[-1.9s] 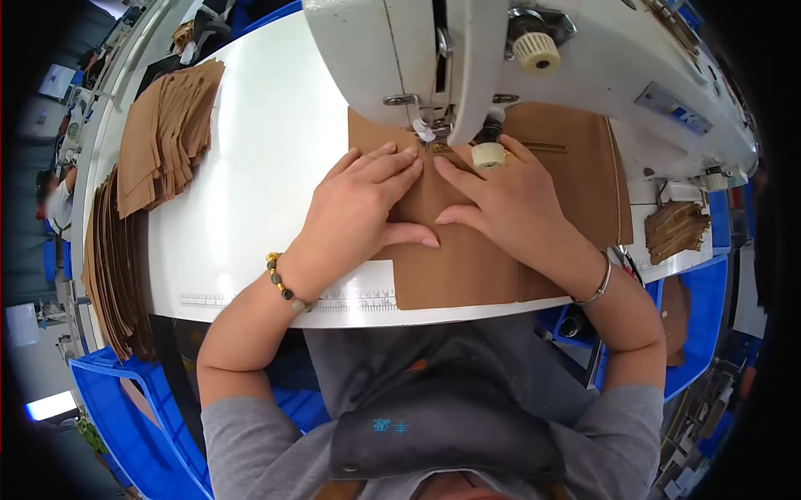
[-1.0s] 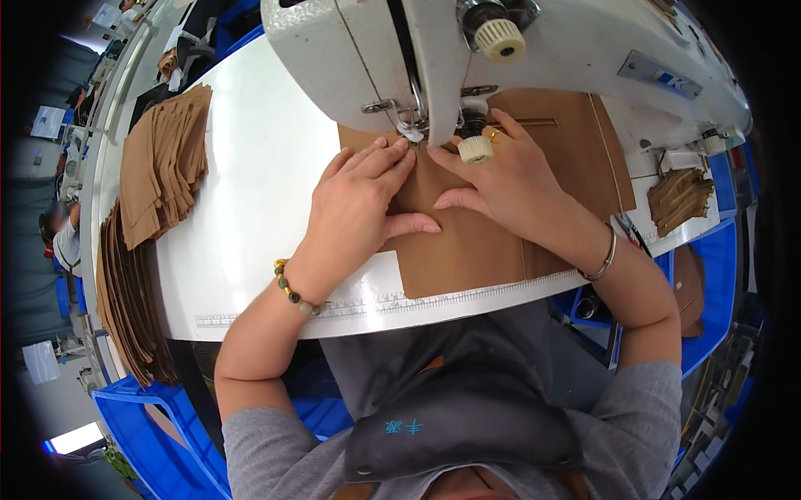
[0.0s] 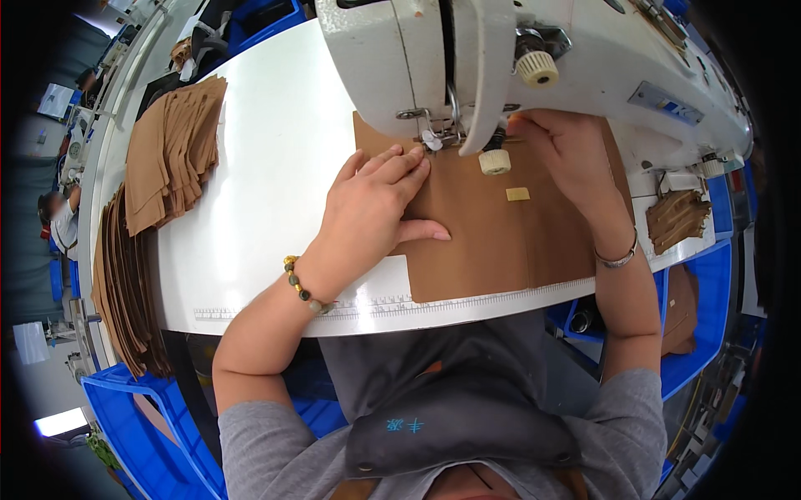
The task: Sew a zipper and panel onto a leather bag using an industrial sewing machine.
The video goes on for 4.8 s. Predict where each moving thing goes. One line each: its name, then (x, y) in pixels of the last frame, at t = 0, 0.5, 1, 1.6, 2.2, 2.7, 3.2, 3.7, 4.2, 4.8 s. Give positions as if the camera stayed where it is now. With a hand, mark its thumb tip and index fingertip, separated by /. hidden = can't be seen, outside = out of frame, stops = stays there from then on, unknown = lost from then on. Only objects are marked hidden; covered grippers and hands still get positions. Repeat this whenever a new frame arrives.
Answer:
brown bag panel with sewn-in zipper: (494, 206) (491, 206) (523, 195) (507, 181) (501, 183) (502, 284) (496, 281) (495, 278) (497, 279) (573, 243)
red-handled thread snips: (630, 250) (630, 250) (630, 250) (630, 250) (628, 244) (710, 276) (452, 213) (442, 169) (652, 216) (650, 237)
left hand: (438, 235)/(423, 159) (438, 229)/(422, 158) (429, 203)/(434, 159) (431, 250)/(447, 197) (406, 228)/(438, 197) (416, 336)/(446, 307) (425, 327)/(447, 313) (431, 331)/(449, 317) (429, 328)/(448, 313) (345, 322)/(325, 316)
right hand: (511, 120)/(509, 114) (496, 183)/(517, 175) (324, 220)/(428, 67) (365, 278)/(363, 218) (630, 247)/(640, 240) (714, 268)/(711, 257) (484, 222)/(476, 208) (484, 178)/(475, 170) (649, 224)/(653, 205) (657, 283)/(662, 271)

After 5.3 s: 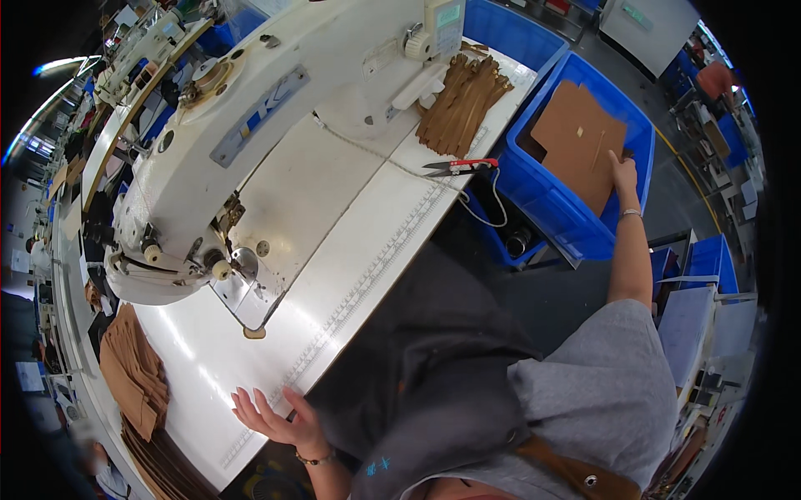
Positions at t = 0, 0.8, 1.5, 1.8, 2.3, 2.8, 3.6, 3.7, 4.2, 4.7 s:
brown bag panel with sewn-in zipper: (579, 140) (543, 153) stops
brown zipper with gold teeth: hidden hidden (395, 226) (334, 284) (296, 319) (314, 347) (323, 348) (322, 348) (311, 322) (316, 294)
small brown fabric pocket lining: hidden hidden hidden hidden hidden hidden (130, 366) (114, 362) (291, 344) (311, 313)
left hand: (277, 391)/(251, 388) (283, 390)/(260, 382) (253, 343)/(228, 326) (243, 267)/(236, 259) (224, 297)/(218, 285) (218, 284)/(213, 261) (121, 387)/(118, 378) (117, 381)/(113, 367) (287, 376)/(280, 358) (278, 321)/(263, 310)
right hand: (618, 141)/(621, 149) (468, 82)/(453, 79) (400, 193)/(376, 194) (315, 258)/(288, 263) (303, 286)/(269, 294) (310, 318)/(288, 329) (312, 323)/(296, 329) (312, 323)/(296, 328) (296, 298)/(275, 302) (296, 277)/(269, 279)

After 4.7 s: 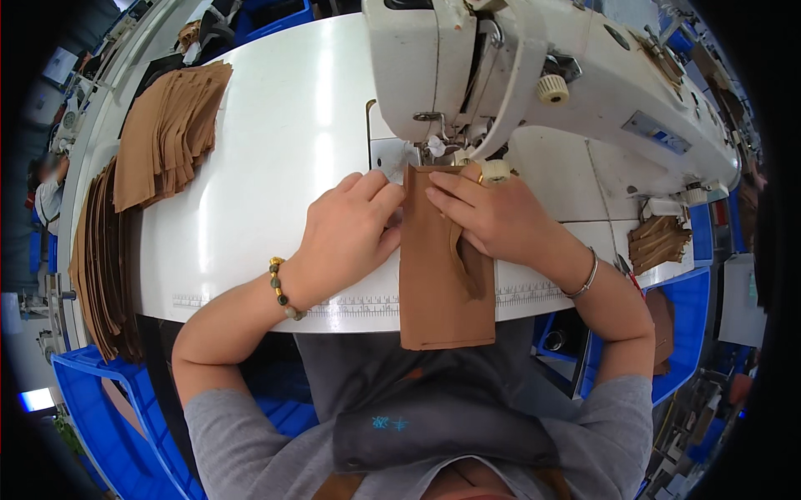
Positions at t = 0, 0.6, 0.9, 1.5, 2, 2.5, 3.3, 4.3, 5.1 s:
brown zipper with gold teeth: (463, 250) (458, 257) (459, 253) (464, 290) (469, 325) (478, 304) (441, 239) (434, 245) (436, 248)
small brown fabric pocket lining: (441, 260) (448, 266) (450, 259) (446, 235) (450, 238) (453, 236) (464, 253) (466, 256) (468, 261)
left hand: (398, 233)/(397, 210) (414, 236)/(419, 188) (413, 226)/(420, 176) (405, 321)/(424, 293) (401, 302)/(426, 274) (429, 250)/(425, 191) (421, 254)/(416, 190) (409, 248)/(414, 188) (411, 261)/(421, 190)
right hand: (458, 217)/(435, 193) (457, 210)/(439, 191) (457, 204)/(438, 181) (458, 258)/(434, 244) (458, 339)/(450, 318) (485, 261)/(488, 247) (445, 241)/(431, 224) (442, 233)/(431, 201) (446, 245)/(437, 199)

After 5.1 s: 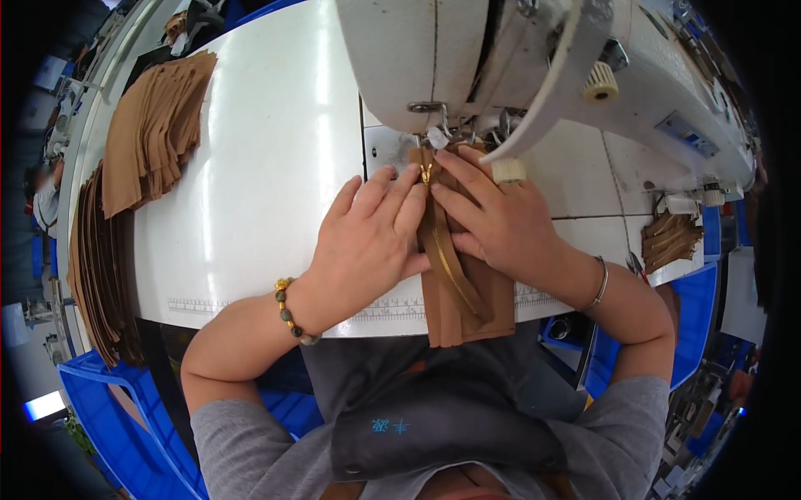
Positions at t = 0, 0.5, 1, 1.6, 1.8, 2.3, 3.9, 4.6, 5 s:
brown zipper with gold teeth: (439, 244) (447, 244) (452, 237) (442, 240) (445, 244) (437, 232) (451, 231) (441, 235) (439, 249)
small brown fabric pocket lining: (473, 259) (478, 258) (482, 252) (476, 238) (480, 241) (471, 230) (479, 238) (473, 251) (495, 284)
brown bag panel with zipper slot: hidden hidden hidden hidden hidden hidden (89, 255) (327, 311) (378, 319)
left hand: (412, 256)/(422, 182) (423, 258)/(430, 180) (423, 247)/(432, 170) (427, 247)/(427, 171) (421, 254)/(438, 194) (429, 311)/(450, 287) (83, 276)/(83, 275) (316, 350)/(324, 275) (441, 325)/(477, 252)
right hand: (450, 240)/(440, 191) (459, 240)/(450, 189) (460, 231)/(450, 178) (473, 369)/(467, 336) (486, 383)/(496, 374) (479, 294)/(482, 282) (453, 253)/(439, 181) (441, 263)/(436, 190) (454, 235)/(444, 191)

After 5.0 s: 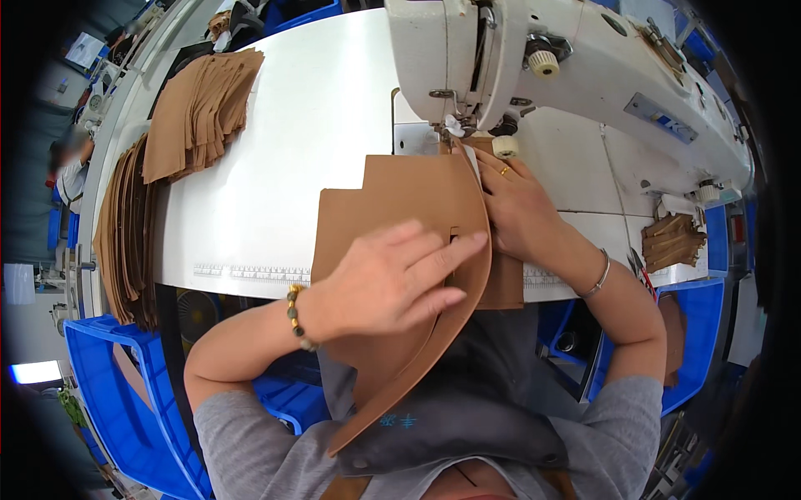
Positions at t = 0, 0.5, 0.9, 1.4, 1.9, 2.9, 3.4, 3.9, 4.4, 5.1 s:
brown zipper with gold teeth: (453, 237) (453, 243) (454, 259) (451, 245) (442, 228) (452, 220) stops
small brown fabric pocket lining: (503, 272) (505, 281) (506, 282) (506, 283) (513, 284) (519, 284) (518, 285) (518, 284) (519, 284) (519, 259)
brown bag panel with zipper slot: (394, 281) (412, 270) (412, 273) (407, 266) (410, 239) (416, 232) stops
left hand: (450, 296)/(483, 222) (456, 254)/(461, 182) (454, 237)/(458, 169) (442, 204)/(446, 157) (421, 146)/(415, 138) (423, 178)/(418, 138) (423, 197)/(438, 162) (425, 199)/(440, 163) (424, 195)/(439, 163) (440, 201)/(442, 163)
right hand: (467, 227)/(460, 185) (467, 228)/(455, 184) (470, 228)/(455, 184) (473, 229)/(459, 183) (472, 224)/(447, 184) (474, 220)/(450, 183) (475, 221)/(452, 185) (473, 222)/(450, 185) (476, 222)/(450, 184) (499, 194)/(499, 178)

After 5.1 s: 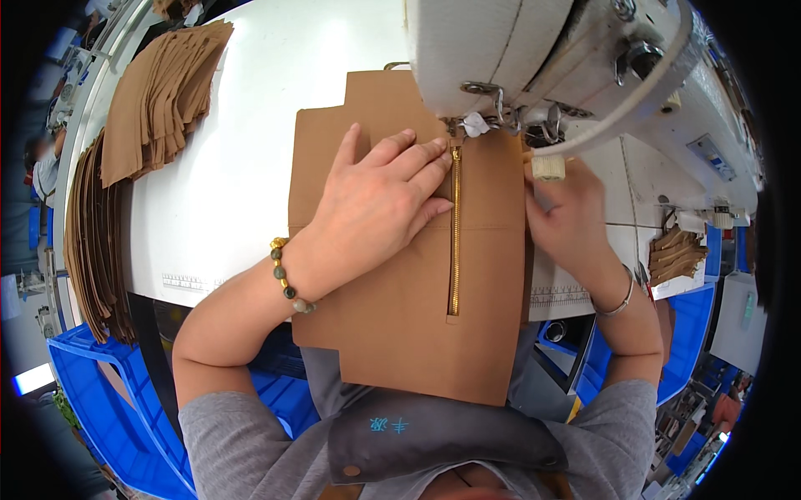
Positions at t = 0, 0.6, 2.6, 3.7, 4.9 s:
small brown fabric pocket lining: (527, 275) (522, 289) (526, 251) (529, 247) (525, 290)
left hand: (439, 202)/(444, 157) (444, 214)/(443, 157) (447, 208)/(448, 151) (448, 213)/(444, 154) (442, 221)/(440, 161)
right hand: (508, 197)/(510, 179) (469, 219)/(462, 161) unknown

